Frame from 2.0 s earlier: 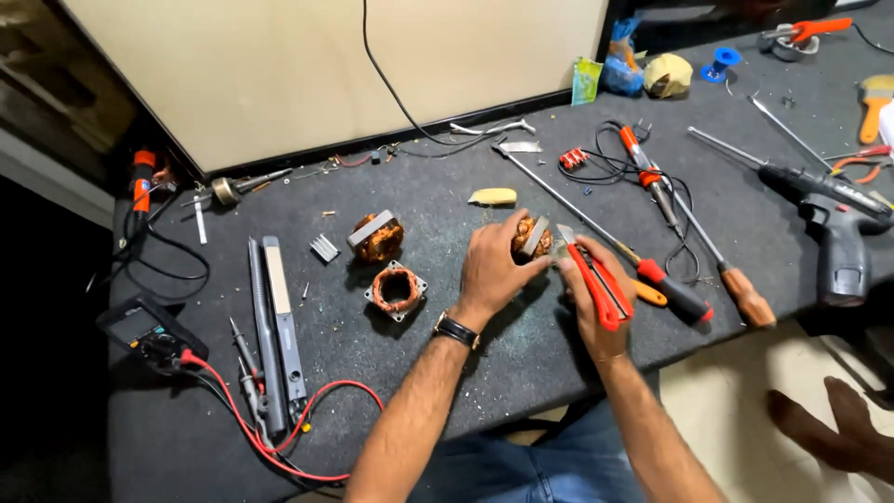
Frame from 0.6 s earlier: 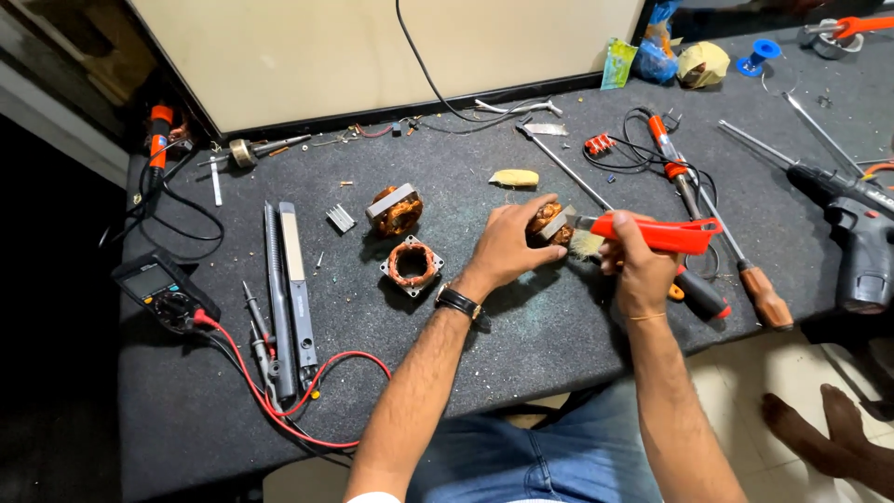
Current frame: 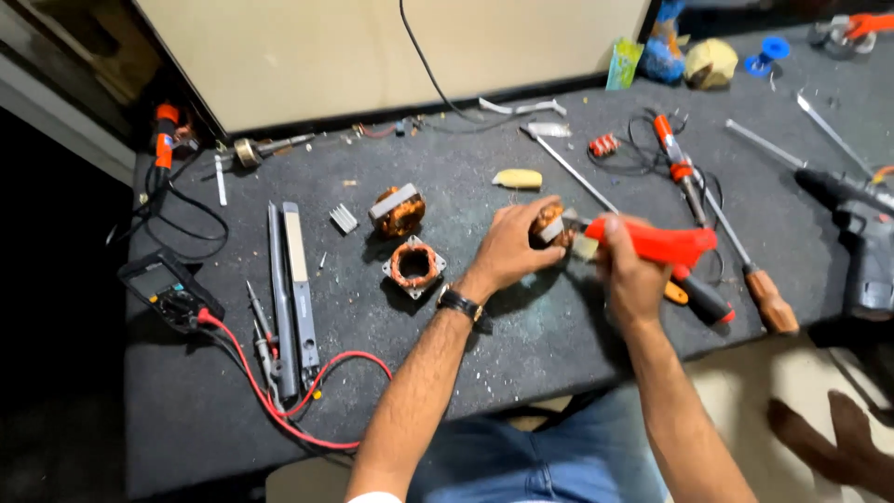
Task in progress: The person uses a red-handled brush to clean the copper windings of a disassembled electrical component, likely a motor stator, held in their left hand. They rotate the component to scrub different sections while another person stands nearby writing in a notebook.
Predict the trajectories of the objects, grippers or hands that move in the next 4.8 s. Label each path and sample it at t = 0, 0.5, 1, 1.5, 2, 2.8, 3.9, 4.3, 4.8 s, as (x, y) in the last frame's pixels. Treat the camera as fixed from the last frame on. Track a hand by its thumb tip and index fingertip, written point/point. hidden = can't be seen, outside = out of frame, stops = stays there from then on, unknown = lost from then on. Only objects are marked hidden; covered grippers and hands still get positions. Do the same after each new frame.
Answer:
red utility knife: (643, 238) (636, 242) (642, 236) (643, 231) (638, 232) (628, 241) (628, 248) (641, 244) (628, 251)

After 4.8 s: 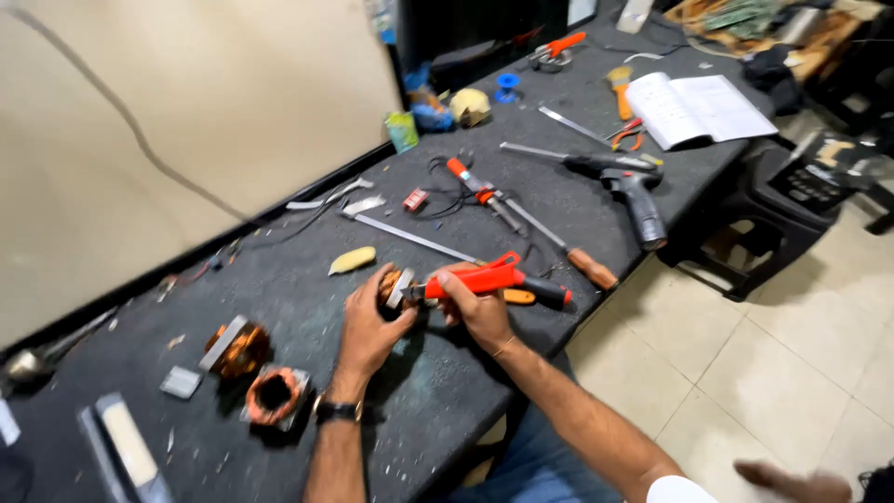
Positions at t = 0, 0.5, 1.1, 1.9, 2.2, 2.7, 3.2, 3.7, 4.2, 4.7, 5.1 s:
right hand: (447, 267)/(444, 269) (439, 271)/(439, 277) (439, 268)/(438, 273) (429, 272)/(431, 280) (432, 271)/(431, 275) (438, 268)/(438, 271) (447, 263)/(445, 262) (438, 274)/(436, 276) (438, 276)/(434, 278) (429, 286)/(433, 283) (438, 268)/(435, 272)

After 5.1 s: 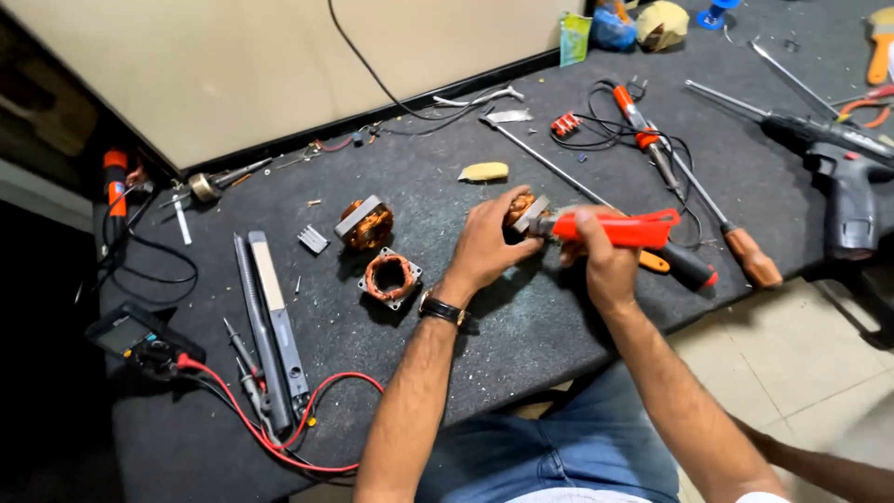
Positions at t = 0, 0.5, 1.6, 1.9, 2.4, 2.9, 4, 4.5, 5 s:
red utility knife: (608, 228) (608, 237) (608, 231) (600, 240) (608, 232) (603, 230) (600, 229) (603, 226) (586, 232)
right hand: (583, 207)/(575, 212) (579, 210)/(573, 213) (573, 213)/(567, 219) (573, 212)/(569, 221) (583, 204)/(579, 210) (575, 209)/(570, 214) (564, 211)/(557, 216) (569, 206)/(563, 213) (558, 212)/(552, 216)

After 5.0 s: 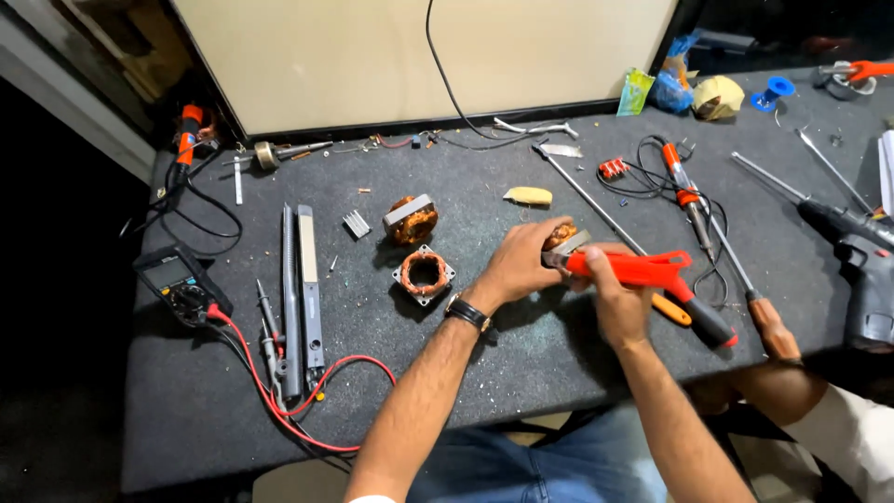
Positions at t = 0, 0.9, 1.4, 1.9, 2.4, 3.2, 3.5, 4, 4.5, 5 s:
red utility knife: (622, 267) (636, 264) (625, 267) (624, 269) (616, 264) (642, 260) (632, 269) (650, 259) (648, 265) (659, 256)
right hand: (598, 243)/(591, 246) (616, 241)/(610, 245) (606, 242)/(599, 244) (607, 242)/(600, 244) (597, 245)/(592, 247) (611, 243)/(603, 248) (611, 242)/(605, 249) (624, 238)/(616, 241) stops

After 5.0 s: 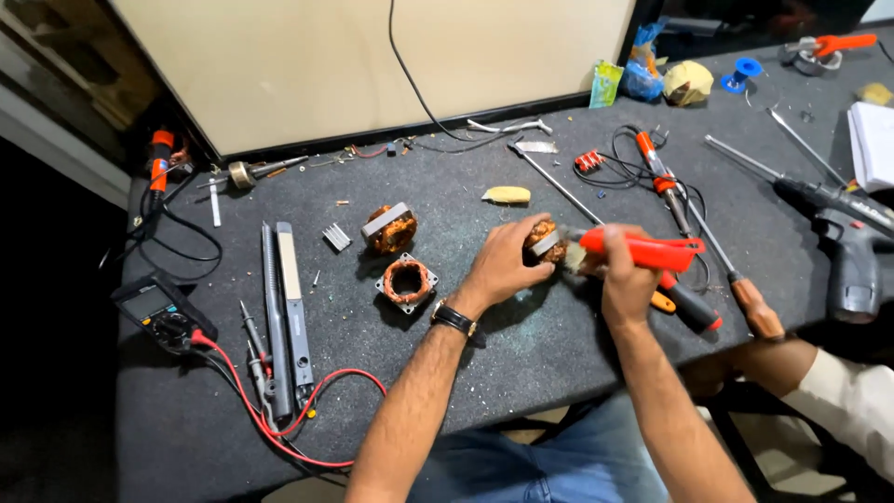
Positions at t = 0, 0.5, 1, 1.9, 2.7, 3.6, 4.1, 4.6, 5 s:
red utility knife: (636, 249) (624, 251) (632, 257) (633, 250) (610, 266) (643, 266) (656, 270) (652, 276) (650, 275)
copper-wound motor stator: (546, 243) (545, 243) (544, 247) (544, 245) (545, 246) (544, 250) (546, 255) (533, 279) (512, 265)
left hand: (554, 274)/(548, 218) (554, 276)/(549, 219) (554, 276)/(549, 218) (555, 277)/(548, 219) (553, 272)/(547, 216) (555, 277)/(548, 219) (533, 267)/(554, 221) (531, 279)/(529, 236) (530, 285)/(527, 237)
right hand: (601, 233)/(595, 240) (591, 237)/(586, 242) (599, 235)/(595, 238) (598, 235)/(592, 240) (586, 234)/(580, 244) (616, 246)/(606, 248) (641, 259)/(642, 244) (630, 259)/(630, 250) (625, 259)/(624, 250)

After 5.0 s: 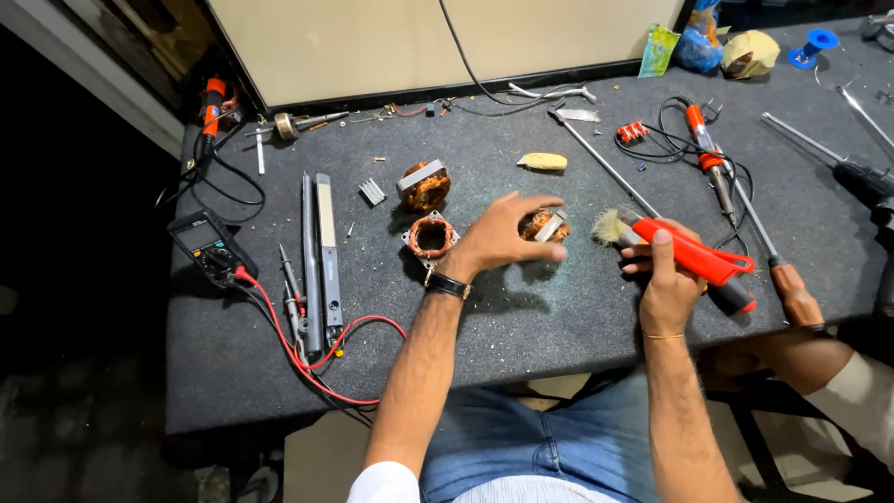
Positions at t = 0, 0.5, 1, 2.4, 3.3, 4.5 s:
red utility knife: (687, 247) (643, 235) (628, 232) (641, 229) (631, 240) (631, 250)
left hand: (561, 247)/(562, 201) (567, 268)/(567, 210) (573, 279)/(566, 215) (561, 268)/(562, 219) stops
right hand: (662, 230)/(662, 221) (609, 221)/(607, 217) (603, 224)/(604, 216) (599, 218)/(602, 216) (596, 221)/(596, 221) (590, 222)/(589, 222)

